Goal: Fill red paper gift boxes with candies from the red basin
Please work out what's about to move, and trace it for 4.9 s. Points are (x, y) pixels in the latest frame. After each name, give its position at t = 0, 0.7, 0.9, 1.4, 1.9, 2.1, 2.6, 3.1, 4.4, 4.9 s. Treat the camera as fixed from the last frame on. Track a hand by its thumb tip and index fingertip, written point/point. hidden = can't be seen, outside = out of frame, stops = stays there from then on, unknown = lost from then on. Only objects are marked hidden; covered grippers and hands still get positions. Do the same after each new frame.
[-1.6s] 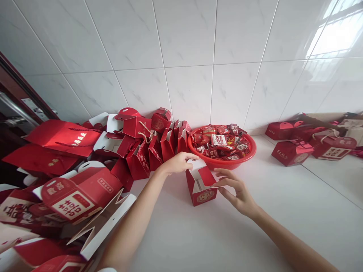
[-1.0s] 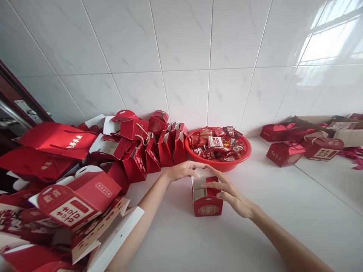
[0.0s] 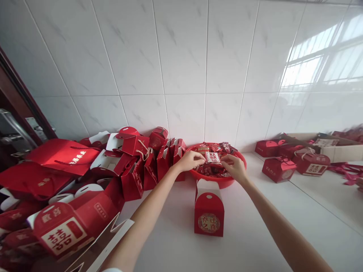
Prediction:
handful of red wrapped candy packets: hidden hidden (216, 158) (218, 157) (218, 157) (214, 157) (215, 158) (214, 157) (218, 156) (225, 157)
left hand: (205, 161)/(205, 163) (202, 166)/(204, 166) (202, 155)/(204, 155) (210, 154)/(209, 155) (210, 152)/(208, 158) (208, 151)/(207, 156) (207, 152)/(205, 157) (207, 156)/(207, 150) (214, 160)/(212, 154) (212, 160)/(210, 158)
right hand: (222, 161)/(222, 162) (217, 167)/(214, 163) (215, 162)/(215, 159) (216, 153)/(223, 161) (216, 151)/(218, 160) (211, 156)/(214, 164) (212, 157)/(213, 166) (213, 152)/(211, 162) (216, 153)/(218, 161) (228, 148)/(229, 153)

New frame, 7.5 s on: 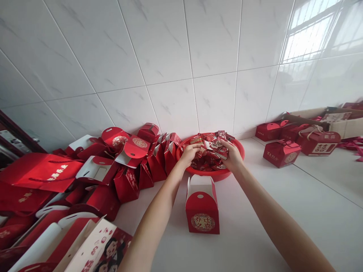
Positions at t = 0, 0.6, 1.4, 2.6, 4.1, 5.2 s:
left hand: (202, 149)/(207, 148) (203, 143)/(202, 144) (207, 149)/(206, 143) (204, 164)/(203, 165) unknown
right hand: (219, 139)/(220, 140) (210, 145)/(211, 144) (212, 143)/(214, 142) (218, 142)/(221, 140) stops

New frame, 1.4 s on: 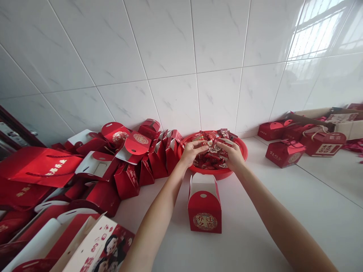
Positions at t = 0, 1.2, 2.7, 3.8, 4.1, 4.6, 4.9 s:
left hand: (210, 147)/(208, 141) (205, 163)/(205, 163) unknown
right hand: (216, 141)/(217, 140) (222, 140)/(225, 138) (221, 142)/(223, 138) (222, 141)/(224, 138) (221, 141)/(224, 138) (220, 142)/(222, 139) (217, 142)/(219, 139)

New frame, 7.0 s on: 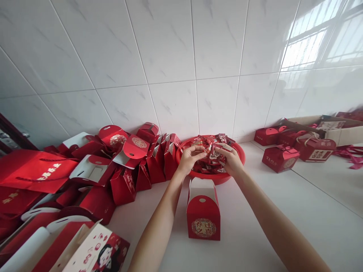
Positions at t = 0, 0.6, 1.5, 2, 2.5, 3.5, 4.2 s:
handful of red wrapped candy packets: (218, 153) (216, 154) (221, 151) (222, 154) (221, 154) (220, 158) (211, 175)
small bunch of red wrapped candies: (202, 152) (201, 153) (198, 152) (194, 155) (194, 154) (193, 160) (186, 162)
left hand: (208, 154)/(204, 149) (210, 153)/(209, 151) (208, 149)/(211, 149) (205, 155)/(205, 158) (206, 155)/(204, 161) (203, 163)/(202, 167) (190, 165)/(195, 163)
right hand: (215, 147)/(216, 145) (212, 149)/(213, 146) (216, 145)/(217, 145) (215, 150)/(213, 146) (215, 149)/(215, 147) (212, 153)/(210, 149) (206, 174)/(198, 175)

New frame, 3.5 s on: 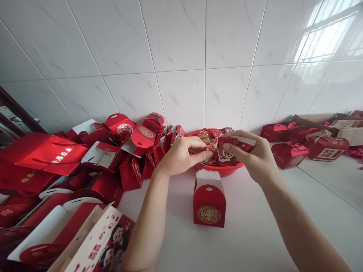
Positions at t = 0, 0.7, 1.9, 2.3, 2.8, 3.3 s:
handful of red wrapped candy packets: (231, 150) (220, 166) (229, 152) (226, 153) (215, 173) (214, 188)
small bunch of red wrapped candies: (202, 150) (194, 153) (209, 165) hidden hidden hidden
left hand: (213, 153)/(211, 158) (199, 155)/(203, 154) (208, 172)/(215, 163) (204, 172)/(205, 172) (195, 179)/(204, 178) (196, 176)/(206, 176)
right hand: (224, 143)/(221, 140) (215, 165)/(207, 166) (223, 146)/(225, 147) (221, 147)/(224, 146) (213, 167)/(213, 168) (215, 179)/(213, 181)

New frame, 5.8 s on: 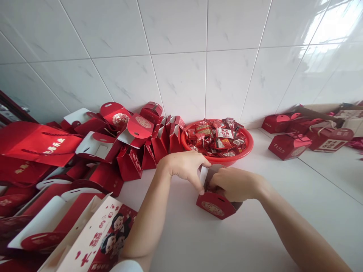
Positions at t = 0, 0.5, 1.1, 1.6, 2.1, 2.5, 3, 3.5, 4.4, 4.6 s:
red paper gift box with gold emblem: (218, 198) (216, 193) (215, 185) (213, 189) (214, 193) (214, 194) (214, 196) (214, 197) (213, 194) (215, 193)
right hand: (222, 191)/(225, 200) (230, 196)/(220, 197) (241, 182)/(228, 179) (234, 178)/(218, 163) (224, 176)/(218, 163) (225, 176)/(223, 161) (228, 171)/(226, 170) (224, 180)/(216, 172) (213, 201)/(211, 185) (220, 199)/(213, 184)

